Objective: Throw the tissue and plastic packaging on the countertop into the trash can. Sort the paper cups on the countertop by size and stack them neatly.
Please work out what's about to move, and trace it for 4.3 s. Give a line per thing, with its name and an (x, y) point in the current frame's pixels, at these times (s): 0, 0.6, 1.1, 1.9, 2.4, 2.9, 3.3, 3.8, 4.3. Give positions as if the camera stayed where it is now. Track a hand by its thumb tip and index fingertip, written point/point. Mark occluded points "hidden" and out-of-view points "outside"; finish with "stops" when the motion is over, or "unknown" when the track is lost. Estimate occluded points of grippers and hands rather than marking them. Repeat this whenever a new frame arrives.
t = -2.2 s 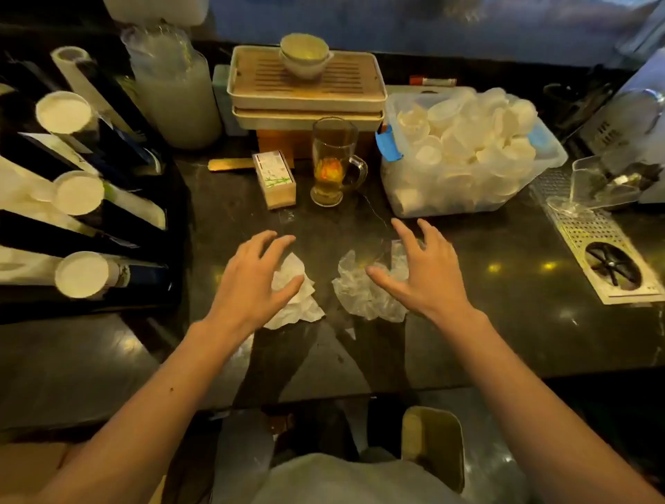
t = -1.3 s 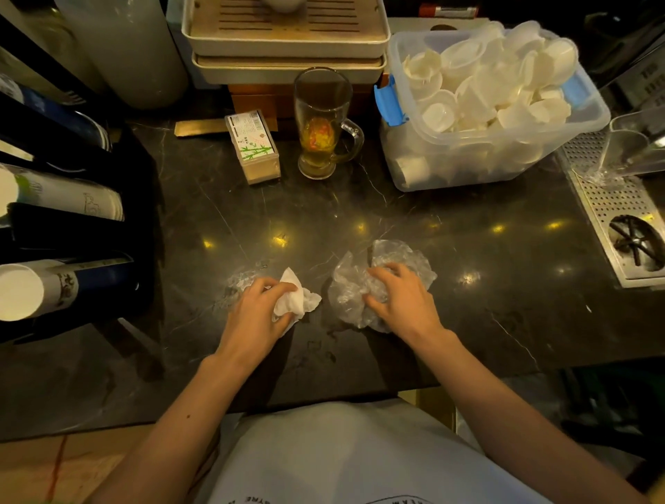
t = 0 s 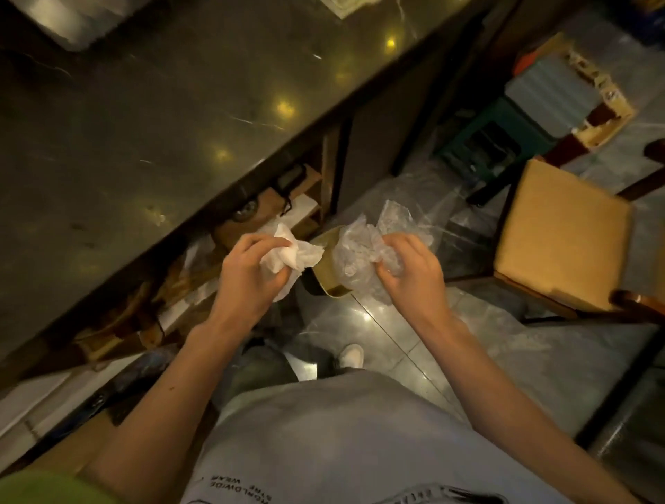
crumpled white tissue: (291, 257) (327, 243) (328, 255) (325, 258) (332, 257) (340, 261) (340, 261) (340, 261) hidden
clear plastic packaging: (374, 247) (377, 256) (357, 264) (348, 265) (348, 257) (350, 271) (350, 271) (350, 271) hidden
left hand: (294, 270)/(290, 246) (324, 247)/(322, 231) (326, 253)/(324, 243) (328, 256)/(323, 246) (330, 255)/(325, 245) (347, 255)/(344, 245) (386, 228)/(384, 216) (615, 167)/(616, 145) outside
right hand: (377, 262)/(382, 241) (379, 265)/(376, 251) (364, 265)/(368, 259) (346, 269)/(348, 262) (344, 267)/(348, 257) (364, 260)/(367, 247) (410, 237)/(419, 220) (636, 204)/outside outside

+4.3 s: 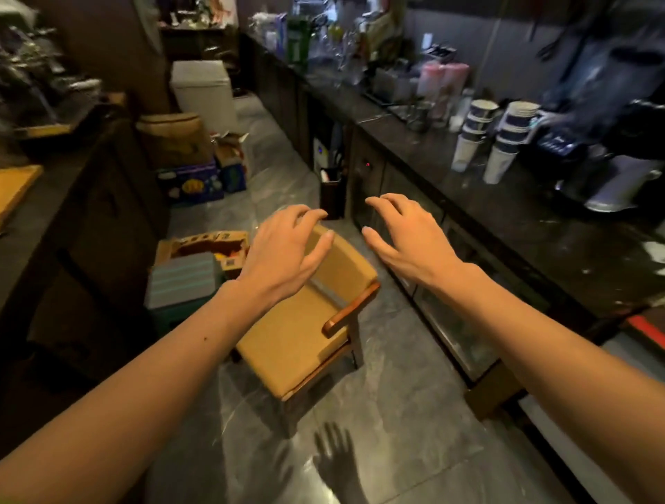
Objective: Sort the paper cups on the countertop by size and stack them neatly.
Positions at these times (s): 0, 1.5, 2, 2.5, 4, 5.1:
white paper cup: (522, 110) (522, 110) (522, 110) (522, 107) (535, 167) (531, 133)
white paper cup: hidden hidden hidden hidden (518, 117) (555, 83)
left hand: (334, 230)/(327, 211) (514, 119)/(505, 109) (519, 124)/(506, 108) (518, 126)/(512, 114) stops
right hand: (371, 227)/(376, 196) (532, 110)/(543, 100) (517, 108)/(536, 101) (516, 111)/(534, 104) (527, 168)/(565, 172) (576, 85)/(576, 86)

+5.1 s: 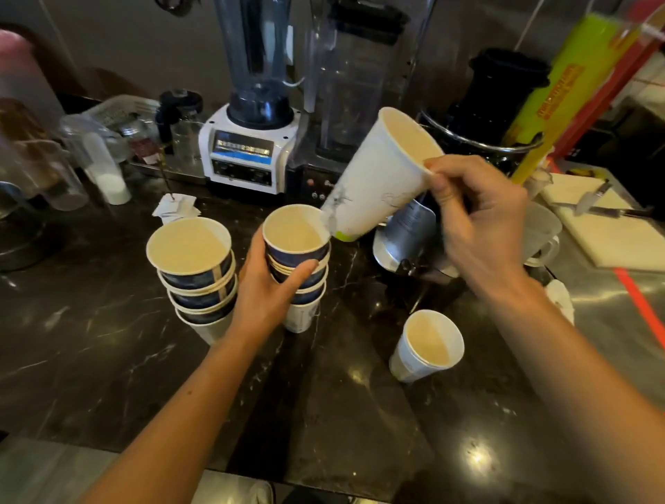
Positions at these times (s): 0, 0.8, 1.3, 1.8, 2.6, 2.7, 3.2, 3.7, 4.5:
white paper cup: (380, 175) (424, 335) (404, 340) (404, 340) (404, 340) (404, 340) (404, 340) (404, 340) hidden
tall blue paper cup: (297, 239) (297, 239) (295, 236) (390, 161) (345, 291) stops
white paper cup: hidden hidden hidden (295, 246) (295, 246) (295, 246) (296, 237) (447, 233) (427, 329)
left hand: (313, 262)/(276, 219) (305, 260)/(266, 217) (313, 273)/(272, 223) (309, 272)/(269, 222) (307, 284)/(268, 234) (307, 283)/(270, 234) (307, 283)/(274, 235) (304, 284)/(271, 237) (303, 282)/(267, 237)
right hand: (433, 171)/(425, 167) (426, 364)/(422, 359) (313, 256)/(304, 237) (439, 167)/(437, 167) (351, 294)/(350, 269) (344, 271)/(341, 244) (315, 249)/(315, 250) (503, 247)/(494, 251) (431, 352)/(425, 345)

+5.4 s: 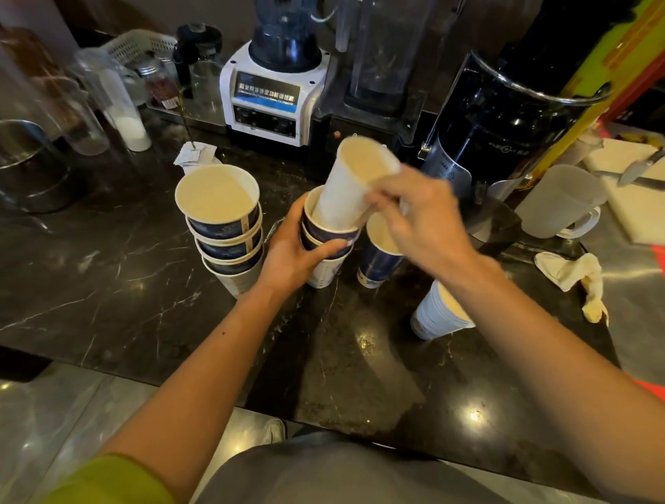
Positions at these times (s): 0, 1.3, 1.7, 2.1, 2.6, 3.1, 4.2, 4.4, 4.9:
white paper cup: (353, 183) (457, 305) (457, 305) (457, 305) (457, 305) (457, 305) hidden hidden hidden
tall blue paper cup: (327, 231) (324, 245) (412, 146) (394, 221) (401, 232) stops
white paper cup: hidden hidden (324, 255) (324, 255) (325, 254) (353, 260) (495, 286) (485, 305) (485, 305)
tall blue paper cup: (330, 251) (330, 251) (330, 251) (330, 251) (330, 251) (330, 251) (330, 251) (330, 251) (361, 265)
left hand: (341, 241)/(315, 193) (337, 281)/(300, 222) (336, 284)/(301, 228) (336, 285)/(299, 231) (336, 286)/(303, 233) (361, 293)/(331, 235) (355, 293)/(324, 234) (356, 302)/(317, 235) (356, 315)/(330, 259)
right hand: (370, 192)/(365, 196) (336, 265)/(332, 261) (472, 139)/(467, 136) (400, 237)/(398, 236) (342, 275)/(333, 278) (354, 285)/(350, 285) (496, 310)/(486, 304) (461, 299)/(453, 278) (381, 263)/(375, 262)

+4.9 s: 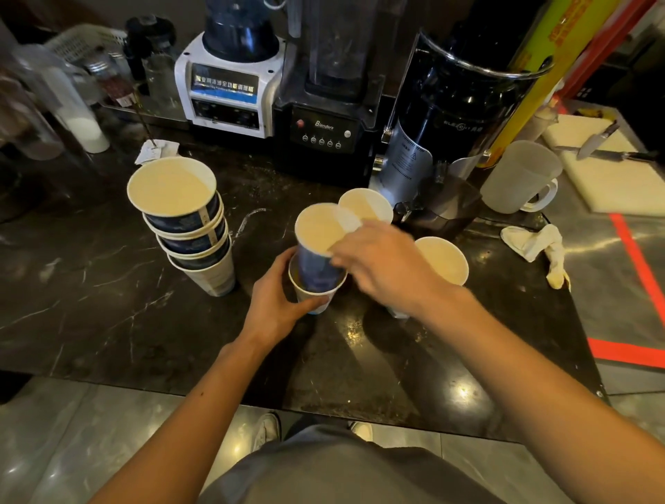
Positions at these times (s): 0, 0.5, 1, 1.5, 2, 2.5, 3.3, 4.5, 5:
tall blue paper cup: (323, 246) (374, 194) (368, 213) (368, 213) (368, 213) (368, 213) (368, 213) (368, 213) hidden
white paper cup: (316, 293) (317, 275) (338, 246) (462, 204) (446, 252) (428, 268) (418, 282) stops
tall blue paper cup: (175, 194) (175, 194) (175, 194) (175, 194) (175, 194) (179, 192) (314, 225) (417, 126) (359, 209)
tall blue paper cup: (190, 242) (190, 242) (190, 242) (190, 242) (190, 242) (204, 231) (303, 264) (285, 262) (285, 262)
tall blue paper cup: (201, 260) (201, 260) (201, 260) (201, 260) (201, 260) (214, 253) hidden hidden hidden
white paper cup: (214, 280) (214, 280) (214, 280) (214, 280) (214, 280) (218, 278) (302, 295) stops
left hand: (328, 299)/(301, 247) (325, 299)/(297, 248) (346, 273)/(317, 211) (398, 246)/(373, 177) (246, 217)/(188, 130) (228, 230)/(199, 172) (329, 264)/(300, 190) (317, 264)/(271, 204) (317, 268)/(276, 210)
right hand: (346, 245)/(341, 244) (387, 207)/(380, 203) (356, 291)/(364, 218) (442, 237)/(497, 161) (426, 277)/(457, 220) (412, 297)/(451, 242) (389, 263)/(428, 205) (460, 115)/(456, 114) (341, 230)/(334, 208)

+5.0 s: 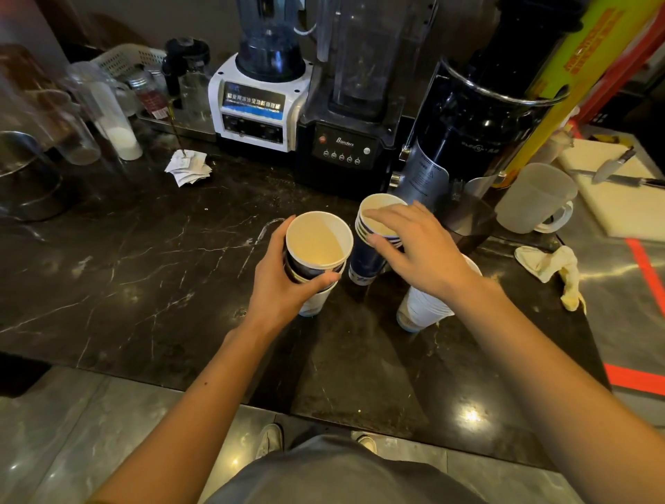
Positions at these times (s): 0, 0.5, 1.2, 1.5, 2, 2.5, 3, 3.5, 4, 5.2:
white paper cup: (319, 241) (341, 213) (453, 278) (455, 276) (455, 276) (455, 276) (455, 276) (455, 276) hidden hidden
tall blue paper cup: (311, 271) (311, 271) (311, 271) (311, 271) (380, 157) (383, 216) (384, 219) (384, 219) (384, 219) hidden
white paper cup: hidden hidden hidden hidden (316, 257) (316, 257) (315, 254) (517, 191) (449, 273) (430, 293)
tall blue paper cup: hidden hidden (309, 283) (309, 283) (309, 283) (309, 283) (309, 283) (309, 283) (309, 283) (384, 216)
white paper cup: (313, 302) (313, 302) (313, 302) (313, 302) (313, 302) (313, 302) (313, 302) (313, 302) (313, 302) (313, 275)
left hand: (335, 276)/(298, 220) (336, 279)/(306, 223) (332, 284)/(301, 228) (336, 287)/(305, 231) (332, 284)/(301, 230) (333, 285)/(302, 231) (330, 286)/(302, 233) (331, 288)/(303, 231) (329, 297)/(303, 241) (326, 295)/(299, 243)
right hand: (360, 240)/(353, 219) (384, 208)/(372, 207) (467, 297)/(459, 292) (368, 276)/(365, 244) (426, 154)/(418, 152) (384, 231)/(380, 230) (334, 267)/(330, 270) (596, 188)/(583, 192) (431, 269)/(426, 255) (387, 239)/(380, 217)

